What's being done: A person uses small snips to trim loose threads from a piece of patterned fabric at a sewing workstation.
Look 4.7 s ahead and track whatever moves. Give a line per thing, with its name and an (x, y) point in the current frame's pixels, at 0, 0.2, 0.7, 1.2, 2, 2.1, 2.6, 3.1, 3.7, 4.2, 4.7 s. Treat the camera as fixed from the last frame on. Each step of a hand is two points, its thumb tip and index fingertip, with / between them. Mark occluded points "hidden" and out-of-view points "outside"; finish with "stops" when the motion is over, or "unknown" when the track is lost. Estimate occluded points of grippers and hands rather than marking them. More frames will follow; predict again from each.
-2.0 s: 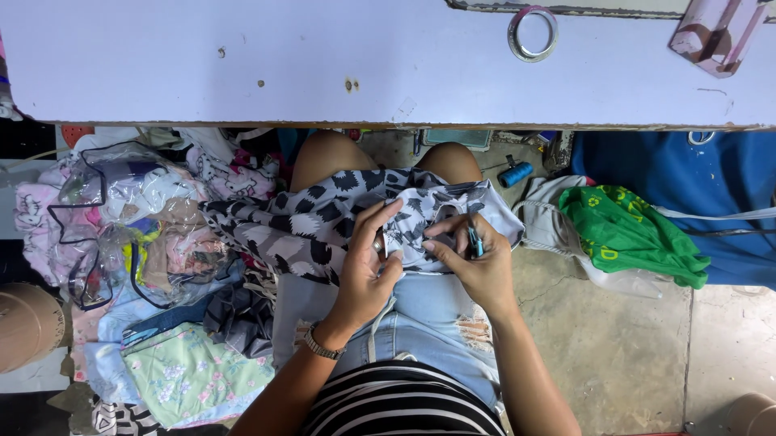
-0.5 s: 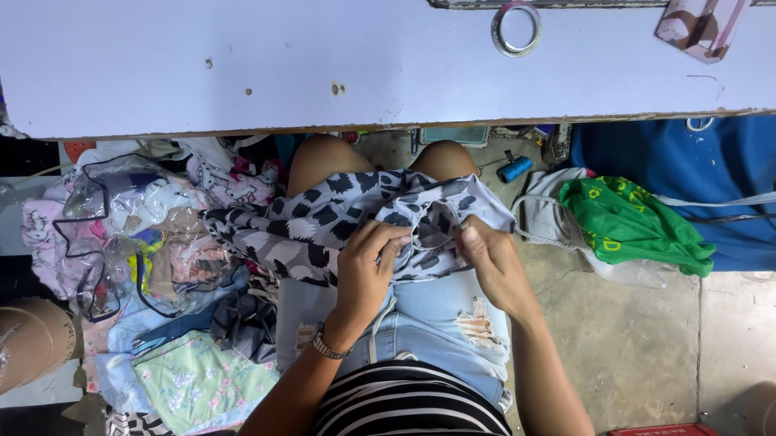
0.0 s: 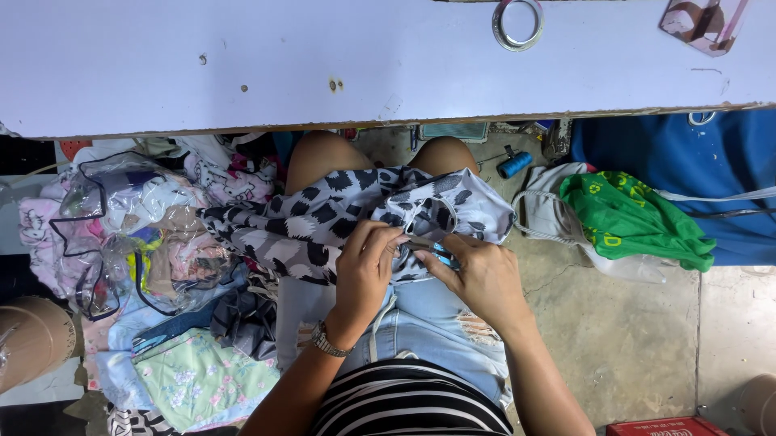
grey and black leopard-print fabric: (354, 219) (353, 220) (372, 225) (350, 222) (340, 218) (342, 219) (341, 223) (339, 221) (318, 228) (314, 232) (311, 234)
blue thread snips: (434, 253) (433, 251) (581, 225) (504, 255) (506, 255) (512, 257) (505, 239) (496, 224) (497, 200) (465, 223) (469, 228)
left hand: (404, 232)/(402, 232) (406, 234)/(404, 235) (270, 188)/(243, 174) (454, 213)/(481, 197) (446, 226)/(443, 209) (448, 245)/(447, 234) (421, 271)/(438, 244) (418, 266)/(430, 268) (403, 205)/(402, 212) (410, 199)/(405, 208) (413, 199)/(408, 209)
right hand: (420, 253)/(449, 262) (422, 252)/(450, 261) (591, 204)/(553, 230) (480, 245)/(495, 268) (467, 270)/(498, 274) (468, 271)/(502, 272) (464, 266)/(497, 260) (462, 253)/(488, 245) (461, 211)/(478, 215) (445, 230)/(483, 234) (451, 233)/(492, 242)

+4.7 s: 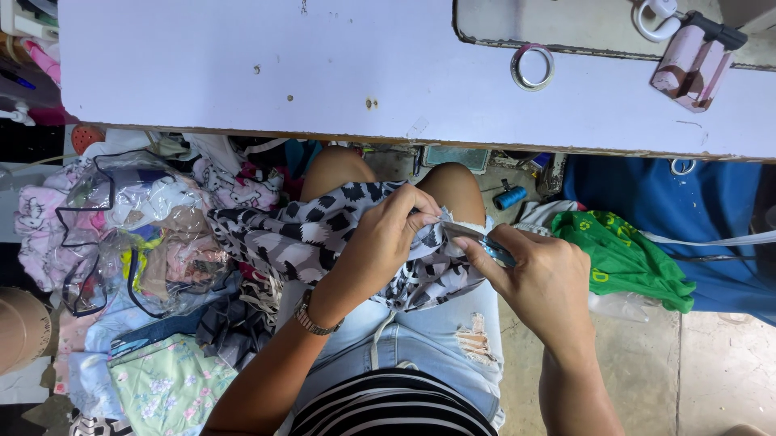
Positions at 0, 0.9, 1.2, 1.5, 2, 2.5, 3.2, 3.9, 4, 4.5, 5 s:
grey and black leopard-print fabric: (339, 235) (377, 243) (364, 236) (360, 236) (358, 239) stops
blue thread snips: (483, 242) (541, 216) (537, 218) (534, 221) (535, 223) (521, 239) (500, 241) (505, 233) (505, 234) (503, 218) (513, 216)
left hand: (435, 211)/(430, 219) (384, 194)/(381, 188) (474, 212)/(476, 208) (458, 201)/(456, 200) (441, 190)/(437, 196) (453, 212)/(463, 198) (462, 212)/(467, 211) (421, 204)/(432, 202) (407, 215)/(419, 207) (416, 248)/(427, 231) (412, 232)/(414, 225)
right hand: (467, 246)/(502, 257) (498, 213)/(522, 227) (490, 223)/(520, 237) (488, 225)/(518, 239) (490, 228)/(520, 242) (506, 233)/(521, 247) (479, 236)/(510, 251) (487, 230)/(510, 245) (487, 231)/(509, 246) (466, 220)/(493, 229) (474, 216)/(498, 228)

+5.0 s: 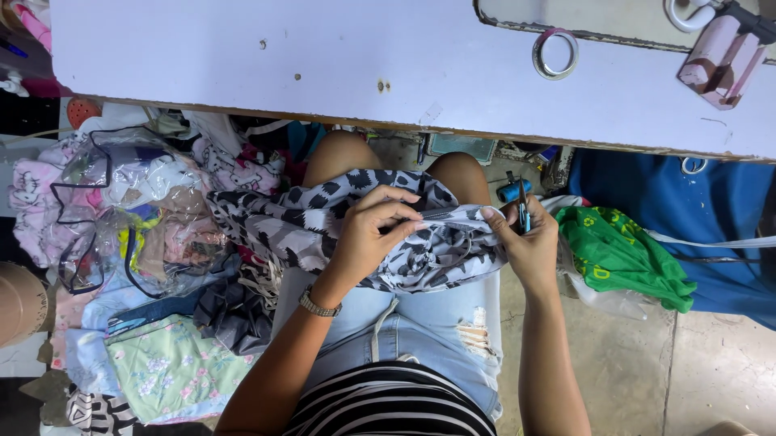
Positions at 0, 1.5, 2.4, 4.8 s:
grey and black leopard-print fabric: (358, 228) (371, 231) (374, 231) (477, 208)
blue thread snips: (524, 211) (473, 225) (526, 205) (624, 21)
left hand: (420, 223)/(422, 216) (376, 185)/(381, 192) (383, 259)/(411, 230) (153, 146)/(156, 146)
right hand: (484, 209)/(508, 223) (459, 222)/(474, 237) (512, 201)/(508, 198) (760, 262)/(742, 257)

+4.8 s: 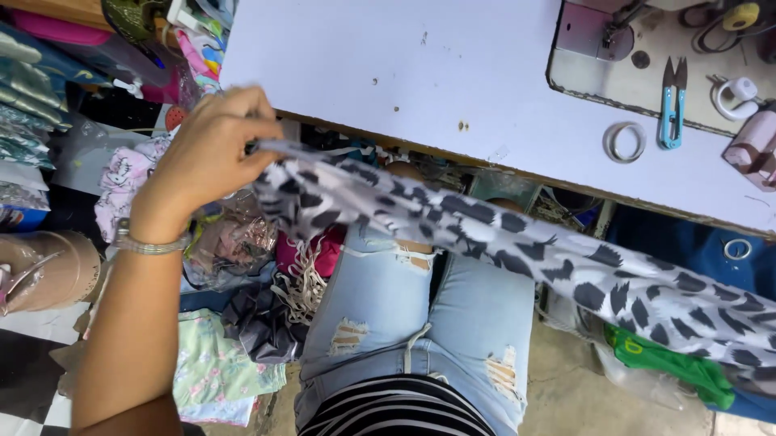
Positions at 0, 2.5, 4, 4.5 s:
grey and black leopard-print fabric: (521, 248) (487, 264) (349, 263) (395, 261)
left hand: (280, 147)/(283, 147) (270, 241)/(274, 239) (289, 234)/(296, 234) (366, 260)/(363, 262)
right hand: outside outside/(775, 399) (312, 164)/(308, 167) (414, 173)/(409, 181)

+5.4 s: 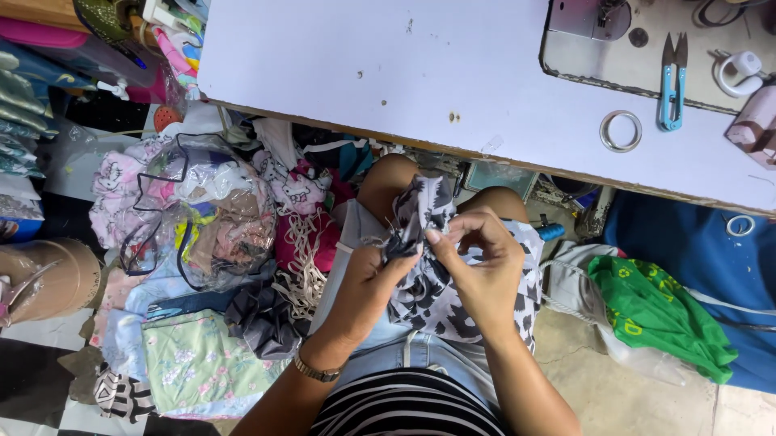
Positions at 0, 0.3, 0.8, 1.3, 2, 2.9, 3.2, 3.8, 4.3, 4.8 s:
grey and black leopard-print fabric: (449, 279) (453, 273) (454, 270) (469, 269) (461, 267) (470, 250) stops
blue thread snips: (672, 84) (672, 84) (672, 84) (672, 84) (611, 209) (486, 278) (503, 276) (486, 288) stops
left hand: (415, 255)/(404, 285) (445, 248)/(425, 244) (421, 244)/(419, 247) (432, 261)/(432, 240) (444, 261)/(449, 246) (459, 259)/(461, 241) (459, 259)/(460, 240) (452, 252)/(456, 244) (450, 254)/(456, 245) (451, 256)/(457, 252)
right hand: (427, 232)/(444, 231) (422, 244)/(422, 248) (444, 242)/(441, 256) (680, 133)/(674, 140) (608, 216)/(600, 223) (477, 280)/(495, 305) (497, 275)/(503, 305) (475, 289)/(502, 313) (488, 286)/(504, 314) (480, 283)/(505, 312)

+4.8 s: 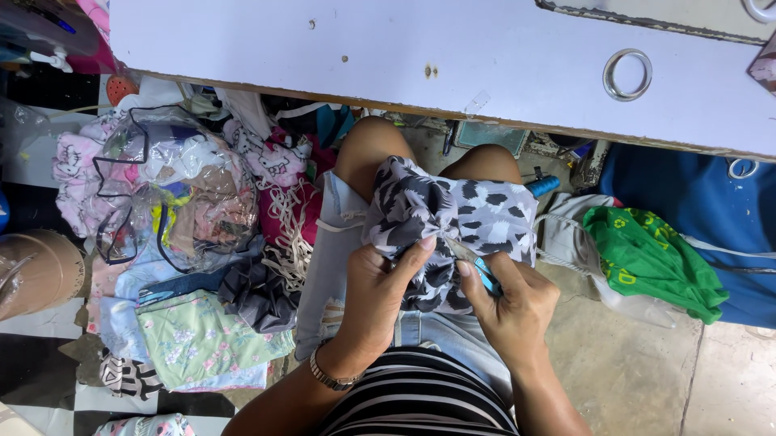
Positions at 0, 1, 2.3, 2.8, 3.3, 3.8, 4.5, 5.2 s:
grey and black leopard-print fabric: (446, 230) (438, 246) (469, 234) (466, 234) (518, 239) (489, 231) (478, 234) (475, 235)
blue thread snips: (474, 265) (491, 213) (492, 248) (561, 225) (533, 245) (519, 258) (514, 253) (545, 231)
left hand: (431, 239)/(438, 233) (390, 225)/(390, 208) (399, 223)/(386, 211) (401, 205)/(378, 199) (455, 226)/(430, 185) (455, 229)/(449, 199) (455, 229)/(450, 198) (439, 222)/(434, 175)
right hand: (466, 264)/(495, 293) (474, 219)/(474, 225) (456, 243)/(452, 234) (530, 212)/(516, 219) (501, 229)/(500, 222) (496, 261)/(520, 275) (496, 251)/(528, 279) (497, 223)/(498, 224)

